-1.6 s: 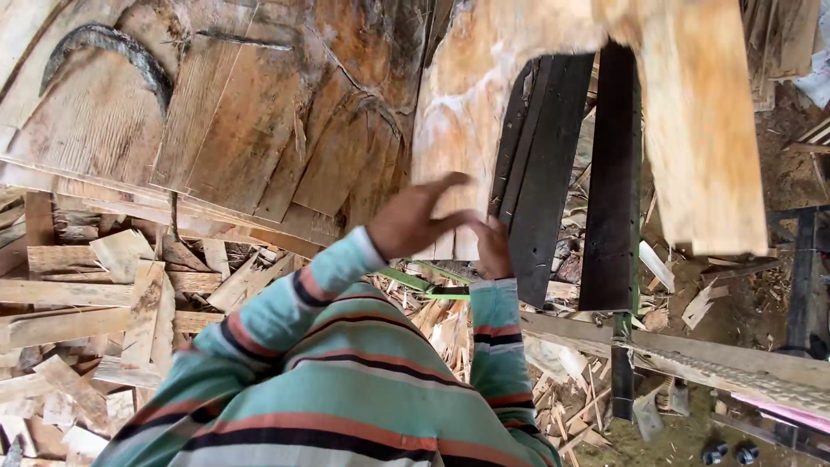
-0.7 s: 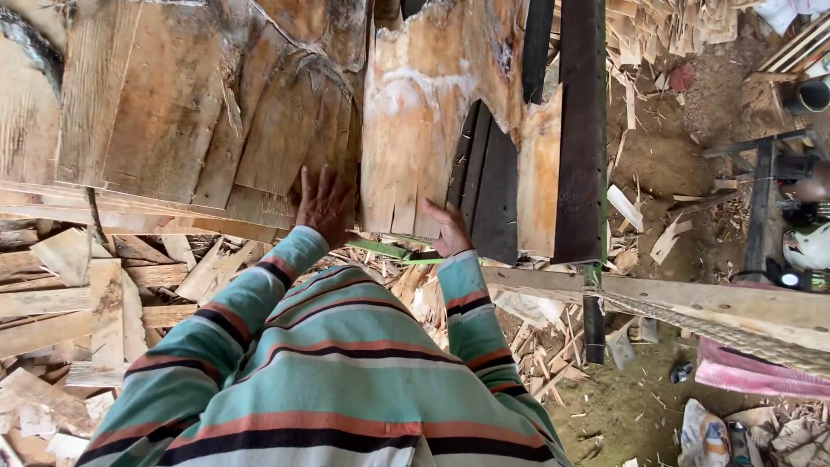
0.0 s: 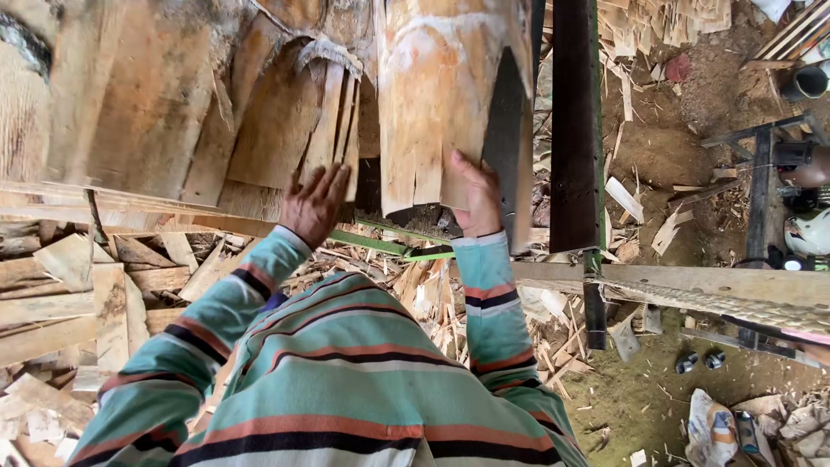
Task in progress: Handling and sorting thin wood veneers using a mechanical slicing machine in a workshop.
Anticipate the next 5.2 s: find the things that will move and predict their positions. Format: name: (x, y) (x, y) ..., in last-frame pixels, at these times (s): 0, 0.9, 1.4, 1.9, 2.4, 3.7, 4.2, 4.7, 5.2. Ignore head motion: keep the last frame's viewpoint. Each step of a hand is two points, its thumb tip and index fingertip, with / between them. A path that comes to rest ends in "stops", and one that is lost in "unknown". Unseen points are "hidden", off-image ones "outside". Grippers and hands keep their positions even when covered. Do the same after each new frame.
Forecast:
forked veneer sheet with a large hole: (454, 32) (372, 72) outside outside outside outside outside outside (420, 65)
lobed veneer sheet with dark streaks: (214, 26) (214, 26) (185, 16) (194, 13) outside (211, 60) outside (50, 47) (97, 64)
left hand: (335, 197)/(344, 167) (118, 148)/(15, 115) (72, 143)/(45, 133) (92, 141)/(65, 139) outside (21, 282)/(14, 272) outside unknown
right hand: (455, 157)/(446, 146) (395, 204)/(410, 190) (291, 60)/(313, 49) (304, 47)/(316, 51) (370, 19)/(370, 17) (340, 103)/(344, 112) (214, 71)/(221, 65) (234, 85)/(256, 59) (423, 179)/(430, 178)

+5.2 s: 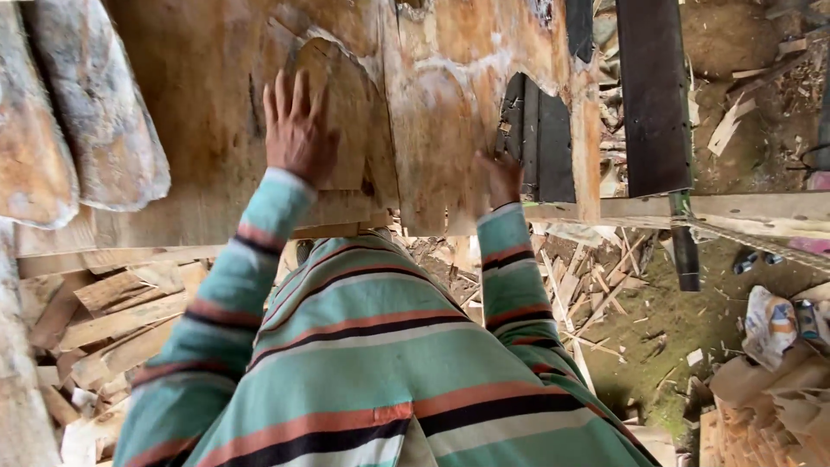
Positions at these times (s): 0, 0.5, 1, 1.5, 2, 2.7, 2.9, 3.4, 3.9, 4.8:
forked veneer sheet with a large hole: (486, 39) outside outside outside outside (566, 138) (569, 150) (595, 290) (581, 346) (549, 343)
left hand: (340, 133)/(325, 79) (404, 59)/(388, 28) (396, 79)/(389, 46) (398, 80)/(388, 49) (398, 78)/(389, 51) (408, 82)/(397, 49) (429, 68)/(413, 56) (498, 213)/(498, 206) (464, 312)/(463, 301) (389, 346)/(390, 338)
right hand: (478, 154)/(482, 151) (515, 120)/(510, 116) (639, 65)/(629, 68) (582, 99)/(567, 98) (568, 122)/(558, 126) (571, 283)/(561, 276) (555, 285)/(548, 276) (530, 340)/(527, 334) (504, 383)/(503, 382) (555, 344)/(542, 338)

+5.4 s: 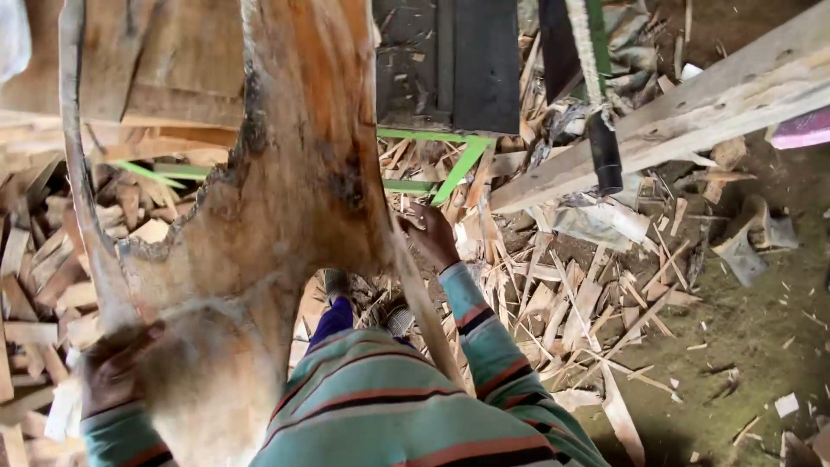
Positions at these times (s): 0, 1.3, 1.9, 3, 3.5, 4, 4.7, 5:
forked veneer sheet with a large hole: (266, 227) (378, 71) (423, 47) (535, 4) (568, 14) stops
left hand: (140, 336)/(148, 320) (256, 90)/(277, 81) (364, 59)/(366, 54) (385, 46)/(384, 23) unknown
right hand: (405, 217)/(418, 198) (512, 199)/(515, 196) (492, 118)/(524, 83) (491, 80)/(498, 53) (445, 70)/(487, 12) outside unknown

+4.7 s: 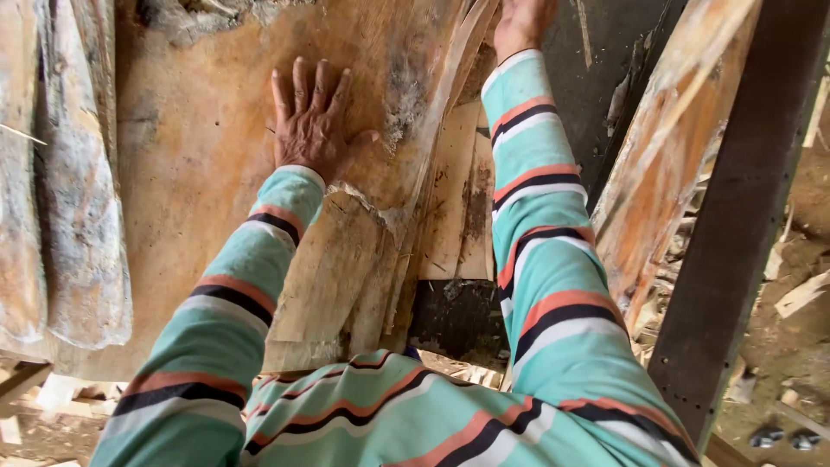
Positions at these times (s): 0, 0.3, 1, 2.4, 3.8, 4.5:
forked veneer sheet with a large hole: (668, 169) (668, 169) (668, 169) outside outside outside
long cutter blade lever with black handle: (739, 221) (739, 221) (739, 221) (739, 221) (739, 221) (768, 464)
narrow veneer strip: hidden hidden (547, 85) outside hidden hidden
left hand: (377, 133)/(344, 67) (383, 135)/(354, 71) (382, 135)/(355, 68) (465, 448)/(454, 423) (379, 361)/(375, 360) (409, 397)/(415, 377)

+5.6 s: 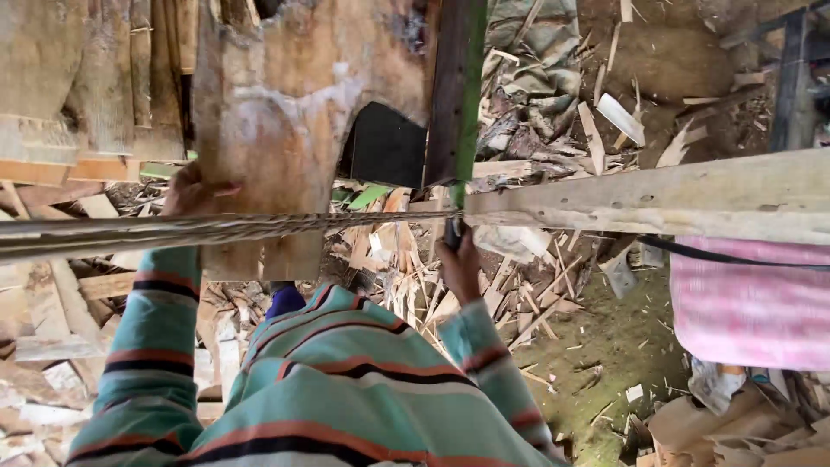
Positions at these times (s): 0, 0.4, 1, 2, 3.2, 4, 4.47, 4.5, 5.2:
forked veneer sheet with a large hole: (318, 71) (322, 79) (326, 69) (318, 66) (306, 49) (324, 77) outside outside (328, 77)
long cutter blade lever with black handle: (456, 97) (462, 98) (475, 94) (463, 101) (465, 58) stops
left hand: (236, 178)/(229, 161) (239, 175)/(231, 161) (242, 179)/(234, 161) (239, 174)/(229, 158) (185, 159)/(192, 145) (195, 232)/(190, 231) (287, 190)/(304, 194) (298, 192)/(314, 193) (266, 138)/(267, 138)
right hand: (437, 237)/(459, 219) (445, 241)/(459, 225) (459, 226)/(471, 215) (433, 237)/(452, 225) (396, 195)/(380, 191) (394, 114)/(388, 120) outside outside (389, 230)/(411, 206)

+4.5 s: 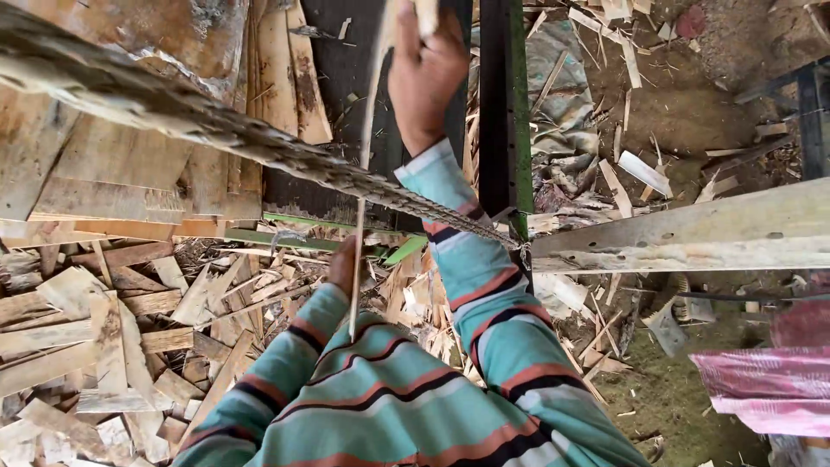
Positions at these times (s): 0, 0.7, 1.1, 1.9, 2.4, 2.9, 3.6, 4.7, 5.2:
forked veneer sheet with a large hole: (383, 58) (385, 137) (392, 137) (392, 143) (399, 144) (405, 138) (433, 137) (428, 148) (422, 134)
long cutter blade lever with black handle: (503, 110) (503, 110) (503, 110) (530, 151) (534, 163) (537, 145) (538, 138) (544, 138) (519, 140)
left hand: (352, 236)/(365, 236) (327, 189)/(327, 189) (275, 141)/(278, 147) (312, 145)/(313, 149) (313, 151)/(318, 150) (346, 160)/(347, 147) (385, 145)/(387, 141) (389, 182)/(380, 175) (390, 161)/(383, 153)
right hand: (409, 9)/(404, 44) (439, 270)/(459, 247) (469, 286)/(467, 283) (549, 267)/(523, 253) (525, 260)/(521, 256) (525, 270)/(529, 249) (524, 267)/(527, 249) (529, 274)/(536, 249) (495, 277)/(503, 262)

